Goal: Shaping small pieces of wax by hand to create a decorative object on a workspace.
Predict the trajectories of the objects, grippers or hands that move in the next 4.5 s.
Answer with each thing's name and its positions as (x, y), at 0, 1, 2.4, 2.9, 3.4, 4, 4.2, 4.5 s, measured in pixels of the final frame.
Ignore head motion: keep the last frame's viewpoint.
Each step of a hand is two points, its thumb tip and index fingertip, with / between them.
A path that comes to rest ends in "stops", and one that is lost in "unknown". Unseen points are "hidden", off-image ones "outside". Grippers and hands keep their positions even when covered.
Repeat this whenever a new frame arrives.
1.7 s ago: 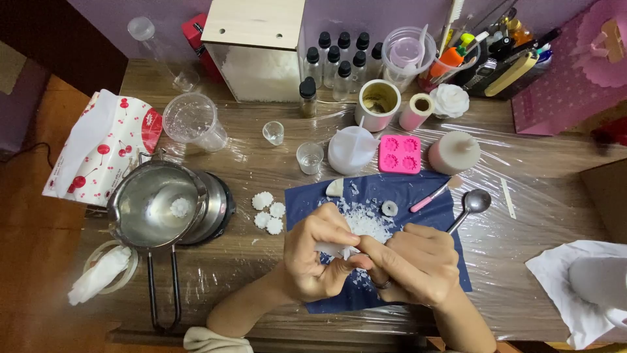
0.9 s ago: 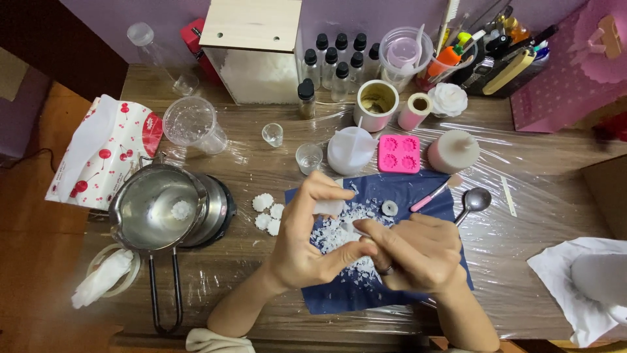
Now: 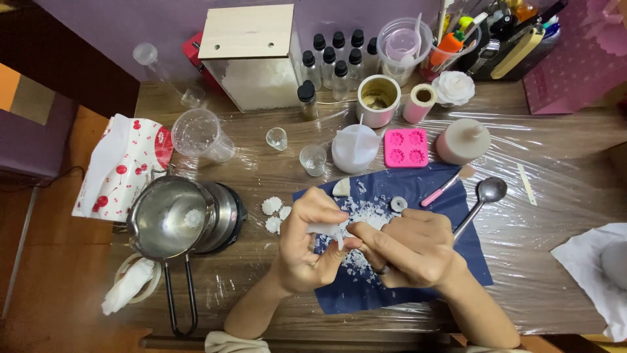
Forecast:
white wax chunk: (325, 229) (327, 211) (329, 230) (331, 218) (328, 232) (325, 228) (323, 232) (324, 234)
left hand: (350, 238)/(339, 218) (357, 230)/(345, 200) (361, 234)/(345, 223) (359, 233)/(346, 208) (361, 241)/(344, 229) (357, 242)/(339, 223) (357, 246)/(336, 230) (358, 242)/(337, 234)
right hand: (354, 239)/(355, 222) (369, 230)/(358, 218) (372, 237)/(362, 220) (364, 236)/(357, 220) (367, 242)/(360, 227) stops

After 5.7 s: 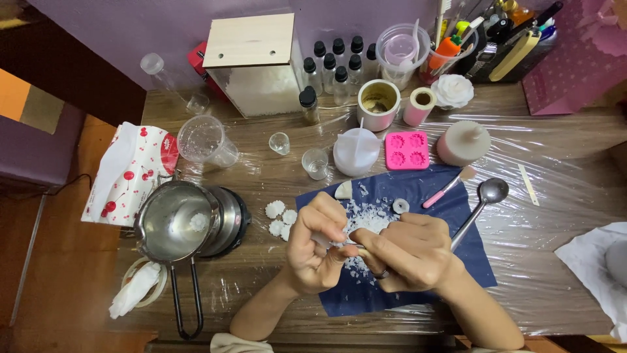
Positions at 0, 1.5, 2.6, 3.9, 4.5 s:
white wax chunk: (322, 239) (327, 235) (327, 228) (325, 241) (321, 220)
metal craft knife: (358, 245) (359, 239) (356, 239) (356, 247) (368, 229)
left hand: (352, 250)/(339, 237) (357, 240)/(345, 230) (363, 247)/(341, 218) (360, 251)/(338, 239) (355, 246)/(343, 214)
right hand: (368, 247)/(357, 235) (371, 243)/(361, 230) (369, 240)/(359, 230) (367, 249)/(359, 237) (375, 230)/(372, 218)

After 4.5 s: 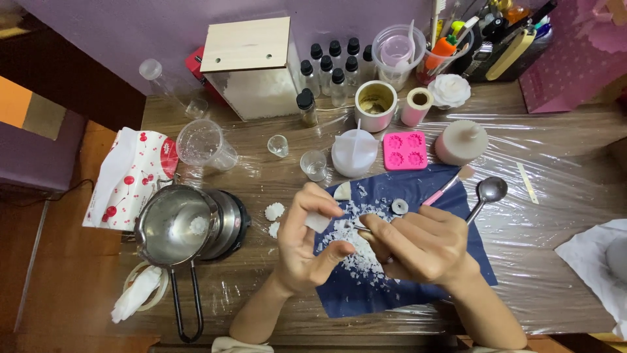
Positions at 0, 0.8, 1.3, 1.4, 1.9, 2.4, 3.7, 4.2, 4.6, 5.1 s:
white wax chunk: (317, 222) (341, 217) (330, 234) (332, 235) (340, 234) (336, 231) (334, 255) (333, 247) (329, 239) (326, 231)
metal craft knife: (364, 229) (399, 219) (364, 250) (363, 252) (367, 242) (361, 247) (361, 253) (361, 245) (362, 235) (365, 226)
left hand: (350, 247)/(339, 215) (367, 242)/(360, 205) (343, 254)/(324, 202) (350, 250)/(351, 222) (354, 241)/(347, 225) (351, 263)/(364, 228) (355, 264)/(352, 246) (355, 251)/(350, 247) (364, 234)/(347, 241) (368, 227)/(357, 227)
right hand: (371, 231)/(369, 218) (409, 232)/(411, 218) (375, 257)/(368, 241) (375, 256)/(370, 244) (373, 243)/(382, 243) (371, 251)/(368, 242) (378, 257)/(368, 240) (378, 250)/(371, 230) (386, 239)/(367, 221) (393, 233)/(372, 214)

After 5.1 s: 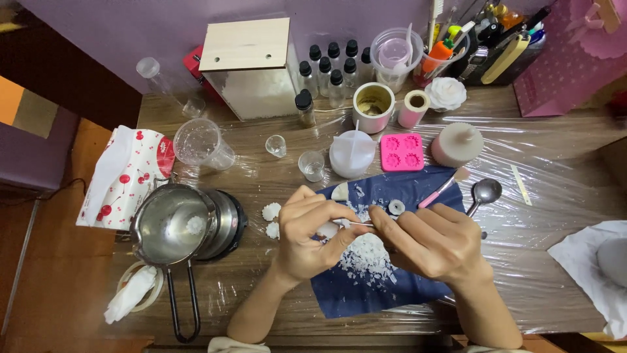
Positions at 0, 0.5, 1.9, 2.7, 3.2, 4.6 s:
white wax chunk: (328, 229) (339, 224) (339, 250) (335, 252) (339, 256) (333, 250)
metal craft knife: (366, 225) (394, 221) (366, 255) (368, 256) (368, 254) (364, 251)
left hand: (370, 225)/(358, 226) (374, 241)/(369, 215) (364, 269)/(354, 236) (364, 271)/(346, 234) (365, 266)/(356, 241) (362, 259)/(350, 243)
right hand: (394, 231)/(373, 212) (403, 229)/(400, 209) (377, 259)/(375, 233) (377, 245)/(376, 232) (377, 249)/(374, 232) (374, 257)/(369, 236)

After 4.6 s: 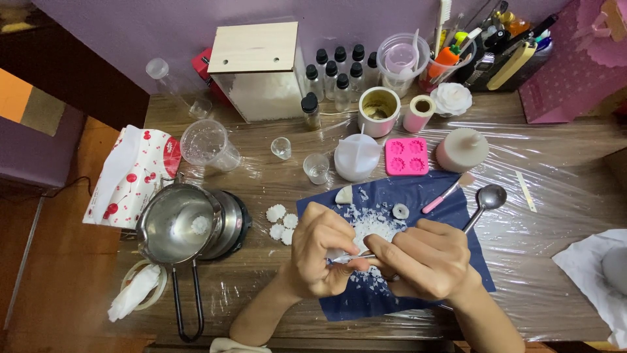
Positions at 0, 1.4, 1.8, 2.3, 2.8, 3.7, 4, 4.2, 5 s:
white wax chunk: (336, 254) (334, 234) (336, 253) (335, 245) (336, 254) (326, 238) (332, 231) (335, 231) (352, 231)
metal craft knife: (367, 256) (367, 245) (368, 250) (366, 250) (367, 255) (373, 235) (419, 215) (420, 227) (383, 246)
left hand: (365, 264)/(353, 248) (363, 253)/(353, 228) (361, 259)/(356, 243) (364, 258)/(354, 236) (362, 264)/(356, 246) (360, 241)/(357, 230) (367, 226)/(356, 229) (390, 241)/(378, 216) (362, 251)/(373, 213)
right hand: (377, 262)/(372, 240) (378, 244)/(369, 231) (383, 251)/(369, 230) (374, 248)/(369, 236) (374, 258)/(369, 241) (384, 232)/(372, 213) (422, 221)/(421, 200) (426, 238)/(421, 211) (387, 250)/(384, 226)

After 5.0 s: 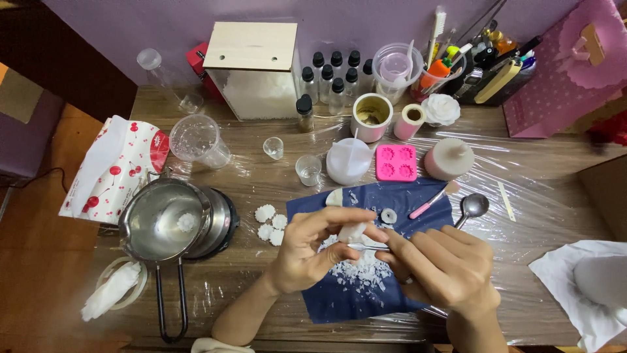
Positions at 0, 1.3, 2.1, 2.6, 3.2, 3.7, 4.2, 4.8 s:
white wax chunk: (351, 232) (352, 238) (352, 238) (347, 251) (349, 249) (344, 245) (339, 230) (339, 227)
metal craft knife: (380, 248) (380, 245) (381, 248) (377, 255) (373, 254) (371, 247) (382, 230) (389, 233)
left hand: (360, 252)/(371, 215) (367, 253)/(379, 232) (370, 256)/(365, 236) (364, 257)/(356, 244) (354, 253)/(348, 245) (353, 247)/(346, 242) (354, 229)/(358, 223) (360, 230)/(360, 228)
right hand: (384, 252)/(380, 229) (378, 248)/(383, 231) (378, 249)/(384, 235) (379, 253)/(377, 237) (374, 255)/(376, 230) (376, 246)/(377, 224) (387, 223)/(387, 209) (397, 225)/(393, 210)

